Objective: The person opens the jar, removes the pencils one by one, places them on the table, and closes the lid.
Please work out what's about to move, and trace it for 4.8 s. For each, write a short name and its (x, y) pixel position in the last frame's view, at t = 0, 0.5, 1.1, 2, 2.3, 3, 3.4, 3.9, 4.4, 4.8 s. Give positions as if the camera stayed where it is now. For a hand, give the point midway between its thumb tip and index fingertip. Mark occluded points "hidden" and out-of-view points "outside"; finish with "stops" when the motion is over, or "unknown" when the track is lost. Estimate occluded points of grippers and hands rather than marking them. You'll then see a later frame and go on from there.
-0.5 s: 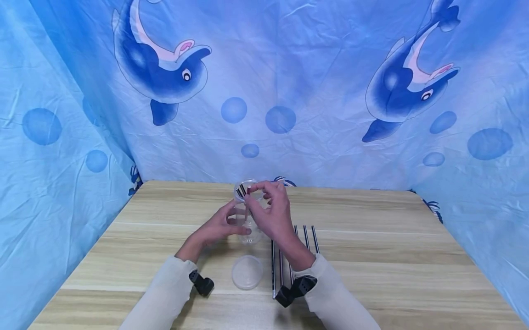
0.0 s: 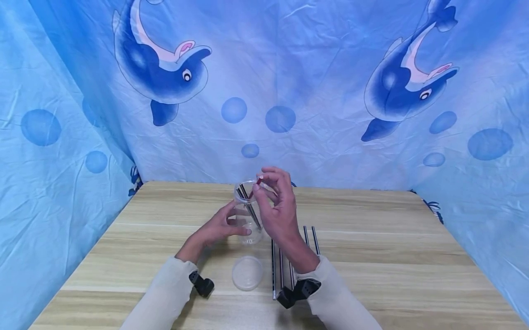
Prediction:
red striped pencil: (254, 191) (260, 188) (268, 185) (294, 178) (301, 173) (309, 193) (322, 211) (335, 242) (335, 248) (334, 251)
right hand: (251, 183) (262, 176) (280, 170) (315, 166) (321, 161) (320, 168) (324, 181) (321, 207) (322, 216) (321, 220)

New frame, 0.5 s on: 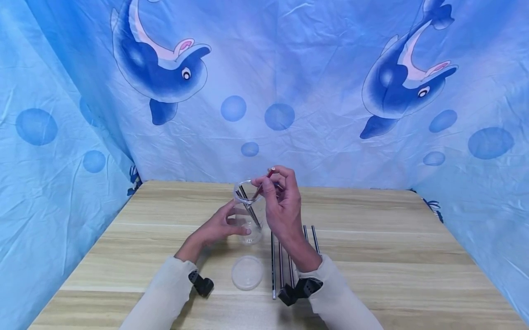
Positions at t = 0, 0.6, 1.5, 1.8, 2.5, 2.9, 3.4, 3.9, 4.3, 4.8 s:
red striped pencil: (260, 187) (268, 185) (296, 176) (304, 169) (315, 188) (339, 207) (366, 236) (350, 238) (344, 242) (340, 250)
right hand: (261, 175) (280, 169) (315, 165) (321, 160) (320, 166) (324, 180) (321, 206) (322, 215) (321, 220) (319, 227)

